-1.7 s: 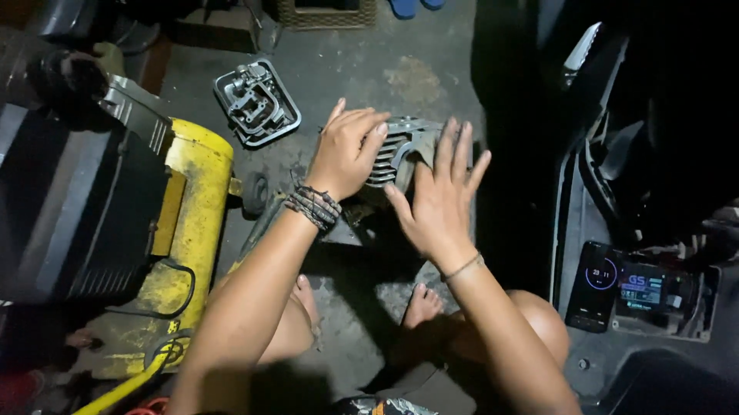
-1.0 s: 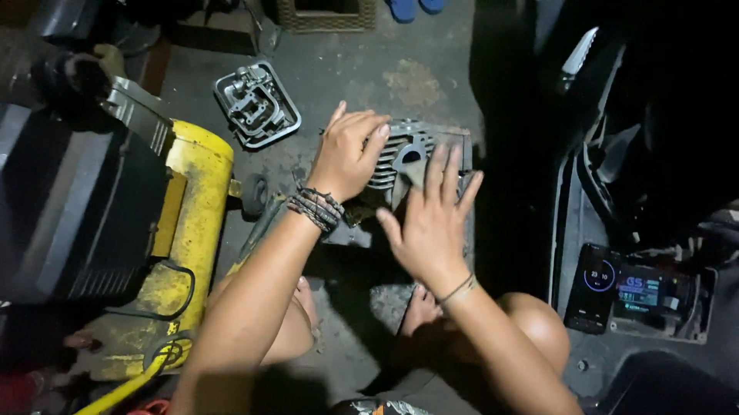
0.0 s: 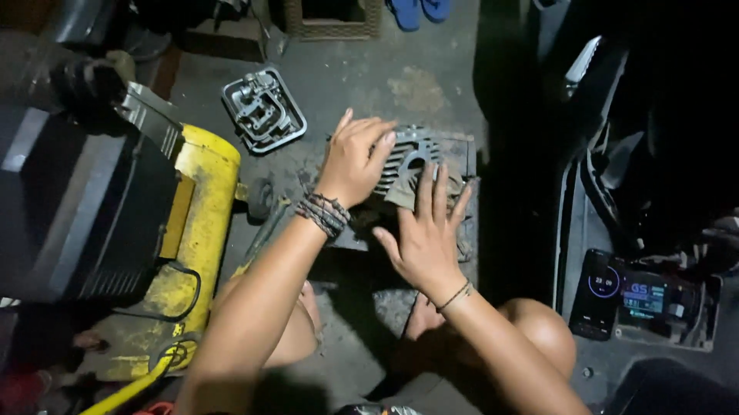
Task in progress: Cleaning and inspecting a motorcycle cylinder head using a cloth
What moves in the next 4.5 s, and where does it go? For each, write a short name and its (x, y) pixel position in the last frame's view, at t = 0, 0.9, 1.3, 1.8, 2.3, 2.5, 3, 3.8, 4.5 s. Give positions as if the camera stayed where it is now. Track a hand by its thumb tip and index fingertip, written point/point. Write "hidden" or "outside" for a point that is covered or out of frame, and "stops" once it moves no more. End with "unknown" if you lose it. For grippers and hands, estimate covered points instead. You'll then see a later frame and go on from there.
dirty grey cloth: (416, 190) (443, 205) (432, 216) (425, 203) (426, 187) (418, 193) (430, 189) (423, 202) (423, 204)
left hand: (391, 132)/(394, 124) (394, 138)/(394, 124) (393, 135)/(394, 123) (392, 133)/(394, 124) (389, 131)/(391, 123) (390, 133)/(392, 124) (392, 134)/(393, 120) (395, 151)/(390, 130) (398, 151)/(397, 133)
right hand: (375, 231)/(403, 213) (457, 210)/(458, 194) (374, 260)/(389, 225) (356, 265)/(386, 217) (361, 250)/(401, 189) (357, 264)/(391, 202) (422, 188)/(443, 176) (417, 189)/(448, 113) (398, 193)/(429, 105)

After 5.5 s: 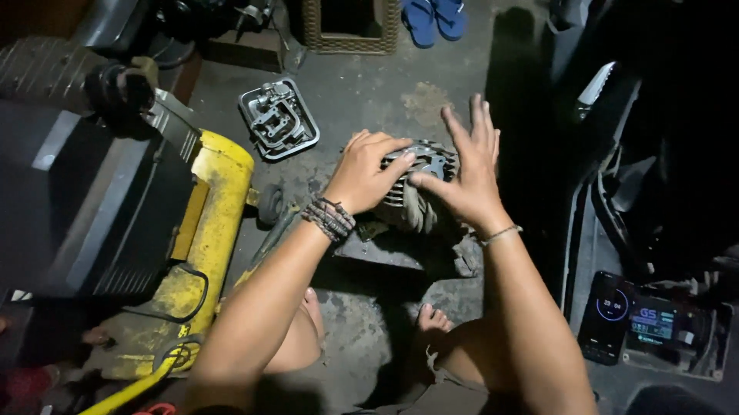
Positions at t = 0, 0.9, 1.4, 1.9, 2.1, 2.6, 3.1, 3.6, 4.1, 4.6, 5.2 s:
dirty grey cloth: (420, 205) (431, 203) (432, 204) (433, 201) (434, 210) (433, 204) (435, 202) (435, 214) (435, 207) stops
right hand: (408, 182)/(441, 107) (432, 170)/(456, 118) (427, 178)/(446, 126) (430, 160)/(445, 122) (436, 178)/(445, 140) (433, 167)/(451, 126) (433, 163)/(452, 121) (449, 201)/(456, 188) (442, 179)/(455, 176) (438, 171)/(452, 168) (431, 171)/(453, 165)

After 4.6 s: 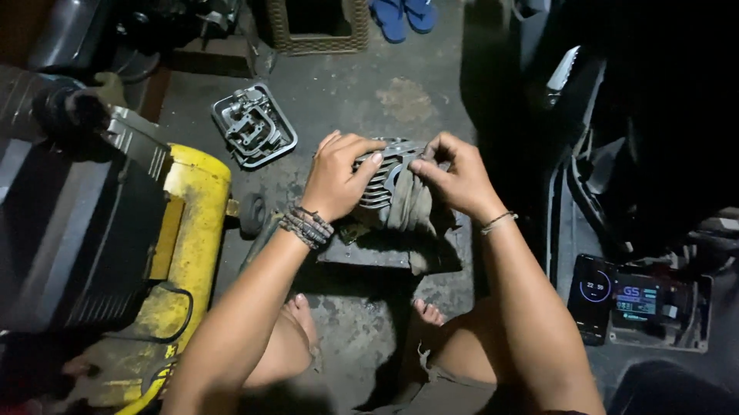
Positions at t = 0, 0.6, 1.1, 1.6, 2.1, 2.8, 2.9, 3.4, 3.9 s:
dirty grey cloth: (411, 199) (411, 201) (409, 199) (406, 198) (405, 200) (409, 207) (408, 205) (397, 218) (405, 216)
left hand: (381, 157)/(386, 148) (381, 160)/(386, 140) (380, 157)/(384, 138) (379, 160)/(383, 143) (376, 154)/(378, 142) (376, 155)/(379, 143) (376, 154)/(379, 142) (379, 154)/(377, 132) (380, 156)/(380, 133)
right hand: (414, 168)/(428, 164) (406, 168)/(428, 162) (407, 165)/(432, 160) (400, 156)/(424, 158) (407, 173)/(428, 169) (417, 180)/(439, 176) (414, 177)/(437, 173) (398, 201)/(426, 158) (404, 200)/(431, 152)

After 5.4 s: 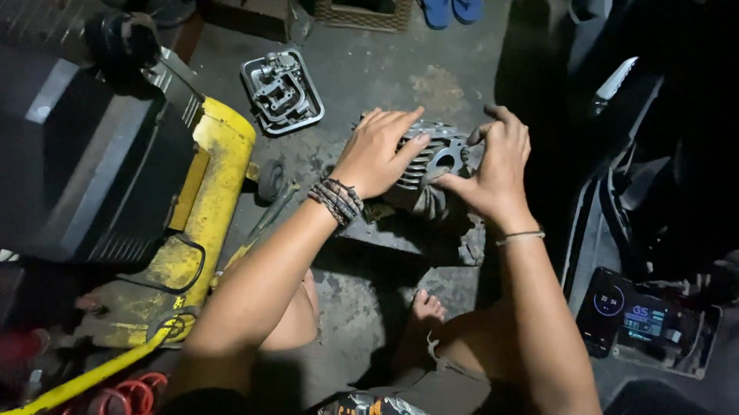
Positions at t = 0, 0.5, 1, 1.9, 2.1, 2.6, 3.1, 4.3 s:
right hand: (433, 182)/(474, 145) (438, 184)/(476, 140) (422, 169)/(468, 129) (426, 181)/(495, 96) (431, 174)/(505, 94) (423, 181)/(494, 96) (436, 165)/(521, 93) (445, 186)/(502, 90)

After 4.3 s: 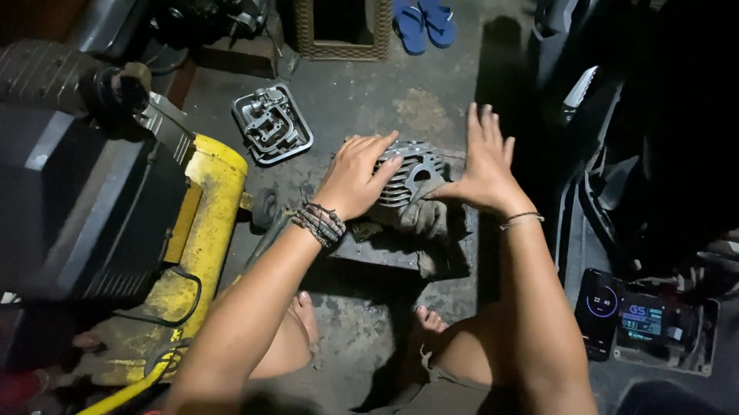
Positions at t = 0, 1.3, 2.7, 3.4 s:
dirty grey cloth: (426, 213) (427, 210) (424, 198) (430, 193)
right hand: (430, 197)/(475, 103) (426, 192)/(457, 109) (419, 178)/(461, 102) (433, 160)/(472, 93)

